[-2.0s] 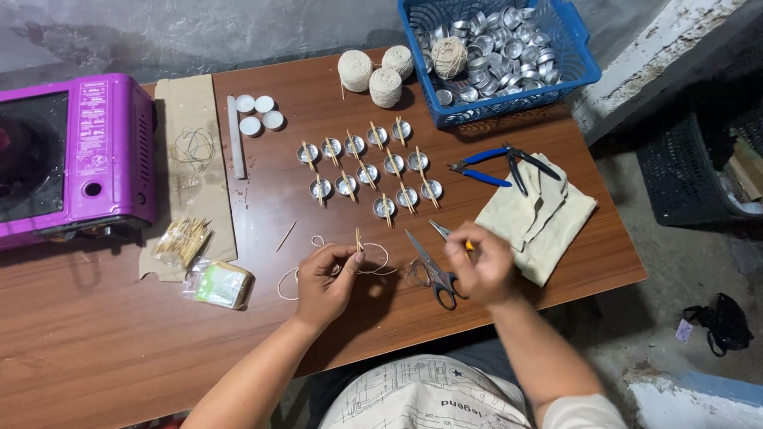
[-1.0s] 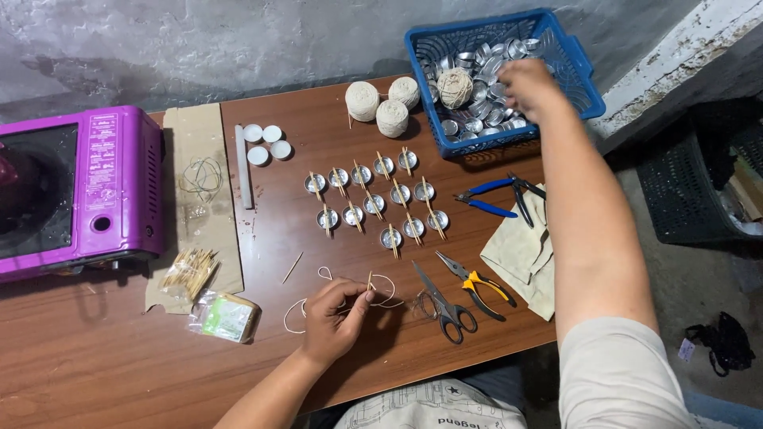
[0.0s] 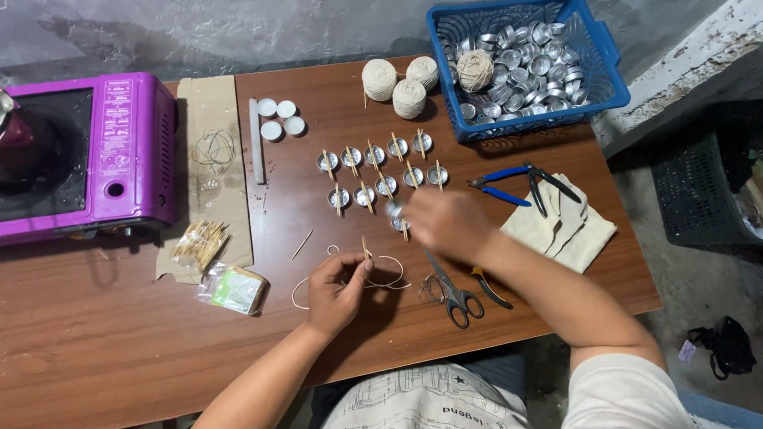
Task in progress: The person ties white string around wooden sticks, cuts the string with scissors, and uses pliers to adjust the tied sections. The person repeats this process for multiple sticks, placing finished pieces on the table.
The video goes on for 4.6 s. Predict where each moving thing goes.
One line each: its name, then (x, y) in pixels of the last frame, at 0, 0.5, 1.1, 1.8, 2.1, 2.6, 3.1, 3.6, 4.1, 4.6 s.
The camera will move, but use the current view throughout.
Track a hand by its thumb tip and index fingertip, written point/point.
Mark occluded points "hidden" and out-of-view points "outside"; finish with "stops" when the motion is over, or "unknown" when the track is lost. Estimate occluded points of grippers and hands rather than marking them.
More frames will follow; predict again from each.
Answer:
aluminium tealight cup: (395, 211) (379, 225) stops
tied pair of wooden sticks: (365, 249) (357, 243) (375, 253) (385, 233) stops
wooden toothpick: (302, 244) (302, 244) (302, 244) (302, 244) (302, 244) (315, 251) (330, 259) (349, 269) (366, 285) (358, 270)
left hand: (368, 262)/(367, 260) (360, 255)/(359, 251) (383, 262)/(383, 259) (371, 262)/(370, 259) (371, 264)/(369, 260) (335, 245)/(337, 244) (302, 249)/(297, 249) (346, 270)/(346, 262) (372, 292)/(368, 279) (361, 271)/(349, 264)
right hand: (412, 210)/(413, 214) (392, 234)/(393, 236) (379, 274)/(374, 275) (389, 248)/(386, 253) (386, 253)/(386, 259) (431, 273)/(431, 281) (441, 312)/(440, 314) (471, 288)/(470, 293) (465, 286)/(465, 292) (472, 274)/(471, 278)

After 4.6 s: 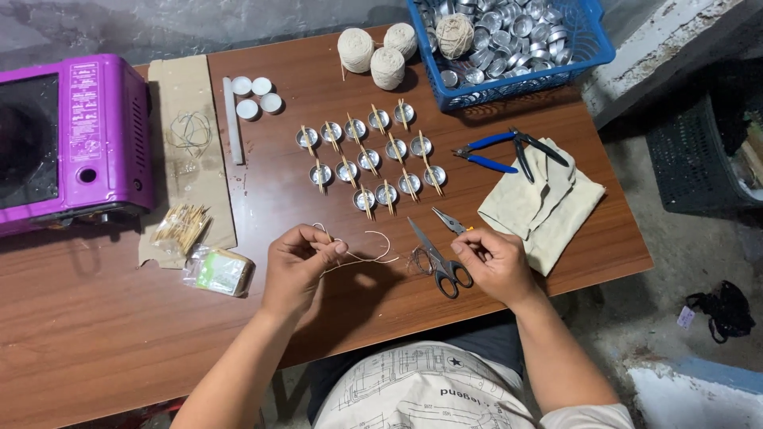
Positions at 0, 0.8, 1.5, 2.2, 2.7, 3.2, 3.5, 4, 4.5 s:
length of white string: (348, 250) (348, 250) (340, 252) (291, 246) (287, 267) stops
pair of wooden sticks: hidden hidden hidden hidden hidden hidden hidden (243, 224) (259, 215)
left hand: (342, 245)/(330, 239) (341, 252)/(339, 243) (345, 249)/(346, 241) (353, 256)/(349, 252) (197, 216)/(192, 212) (196, 209)/(195, 206) (198, 201)/(199, 195) (243, 199)/(246, 200) (256, 206)/(257, 201)
right hand: (455, 242)/(454, 246) (389, 247)/(387, 240) (381, 241)/(388, 244) (354, 261)/(354, 258) (351, 269)/(351, 269) stops

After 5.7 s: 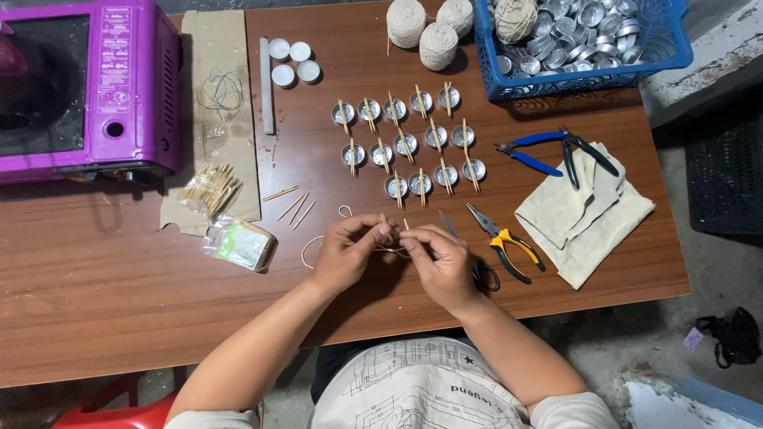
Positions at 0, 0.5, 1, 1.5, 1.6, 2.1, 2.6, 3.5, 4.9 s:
pair of wooden sticks: (385, 225) (392, 236) (398, 239) stops
left hand: (396, 227)/(400, 224) (394, 245)/(396, 236) (395, 246)/(397, 242) (394, 244)/(398, 244) (392, 243)/(398, 243) (390, 240)/(395, 242) (391, 242)/(393, 242) (395, 244)/(395, 244) (402, 247)/(393, 244)
right hand: (406, 238)/(400, 238) (409, 238)/(407, 232) (412, 238)/(412, 236) (413, 240)/(413, 240) (415, 239)/(414, 238) (415, 236)/(413, 238) (416, 236)/(412, 237) (415, 240)/(412, 239) (415, 234)/(414, 233)

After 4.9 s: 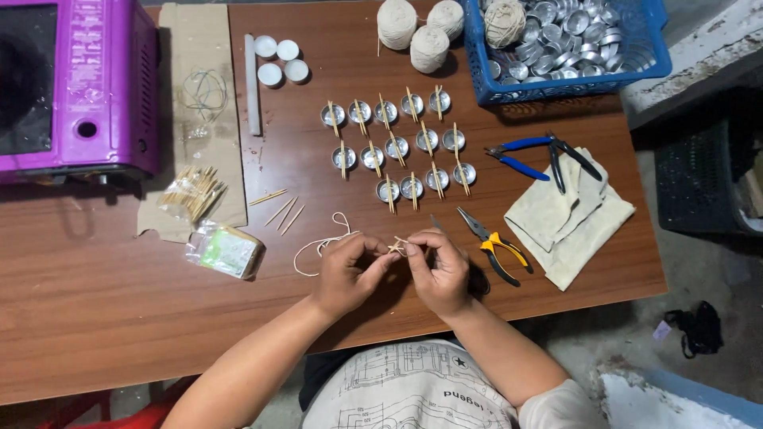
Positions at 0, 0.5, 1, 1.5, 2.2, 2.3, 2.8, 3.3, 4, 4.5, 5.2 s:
black-handled scissors: (475, 273) (475, 273) (475, 273) (475, 273) (475, 273) (475, 273) (475, 273) (475, 273) (475, 273) (460, 269) (456, 308)
left hand: (395, 256)/(386, 253) (389, 257)/(386, 256) (388, 257)/(386, 257) (394, 259)/(394, 253) (393, 256)/(395, 266) (394, 257)/(396, 265) (396, 259)/(397, 267) (394, 262)/(397, 270) (378, 245)/(386, 250) (382, 248)/(388, 256) (379, 250)/(385, 260)
right hand: (409, 244)/(408, 242) (401, 248)/(399, 243) (391, 253)/(387, 245) (395, 249)/(390, 246) (396, 251)/(390, 247) (395, 252)/(389, 249) (393, 251)/(392, 259) (395, 253)/(392, 257) (437, 252)/(441, 232) (463, 297)/(471, 268) (462, 332)/(444, 304)

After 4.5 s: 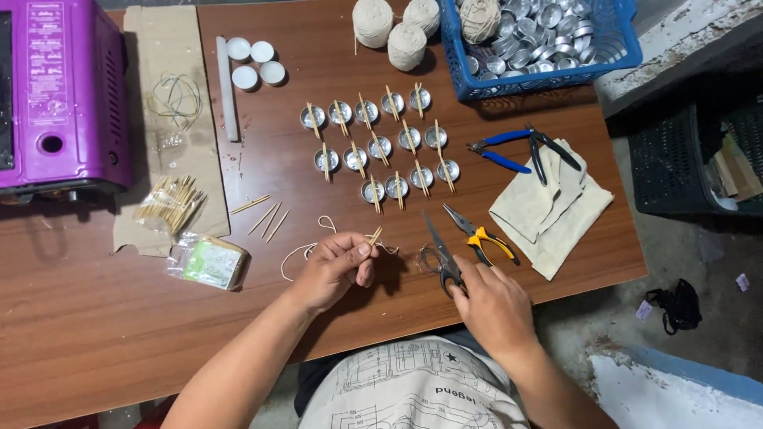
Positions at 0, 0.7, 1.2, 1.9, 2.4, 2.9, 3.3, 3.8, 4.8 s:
length of white string: (316, 247) (318, 246) (330, 241) stops
black-handled scissors: (447, 263) (451, 300) (440, 300) (426, 295) (418, 291) (454, 283) (459, 272) (444, 247) (444, 247)
pair of wooden sticks: (373, 240) (370, 240) (369, 249) (370, 249) (372, 247) (361, 239) (370, 237) (403, 260) (402, 255)
left hand: (369, 247)/(375, 256) (365, 250)/(372, 259) (366, 257)/(370, 264) (370, 255)/(372, 269) (372, 253)/(369, 270) (359, 248)/(364, 255) (366, 246)/(373, 246) (390, 265)/(394, 261) (391, 262)/(391, 262)
right hand: (451, 291)/(458, 261) (452, 326)/(433, 300) (443, 343)/(407, 314) (439, 332)/(397, 319) (425, 324)/(395, 318) (445, 304)/(449, 274) (467, 294)/(467, 270) (408, 277)/(411, 249) (404, 263)/(406, 246)

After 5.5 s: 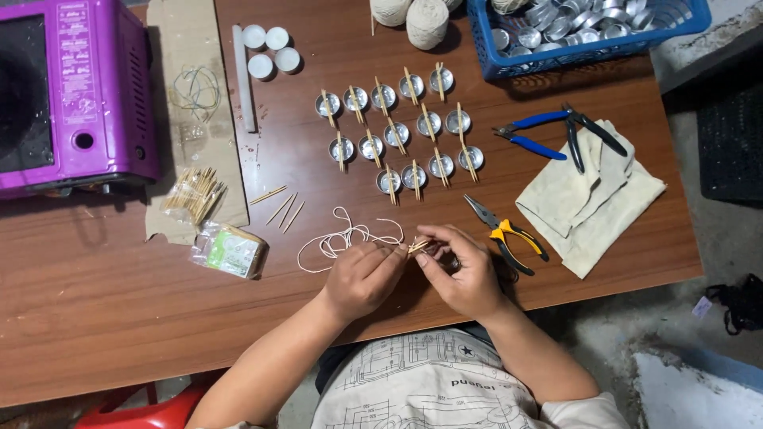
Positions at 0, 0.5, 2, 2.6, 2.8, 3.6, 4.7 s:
pair of wooden sticks: (416, 248) (412, 258) (395, 236) (405, 238) (412, 242) (416, 258) (416, 254)
left hand: (405, 257)/(402, 258) (407, 268)/(411, 262) (392, 242)/(391, 238) (401, 245)/(406, 245) (405, 251)/(410, 252) (413, 262)/(410, 266) (409, 257)/(409, 266)
right hand: (421, 254)/(419, 229) (420, 260)/(414, 259) (449, 250)/(444, 240) (417, 253)/(412, 250) (415, 253)/(412, 253) (417, 267)/(415, 254) (415, 255)/(412, 258)

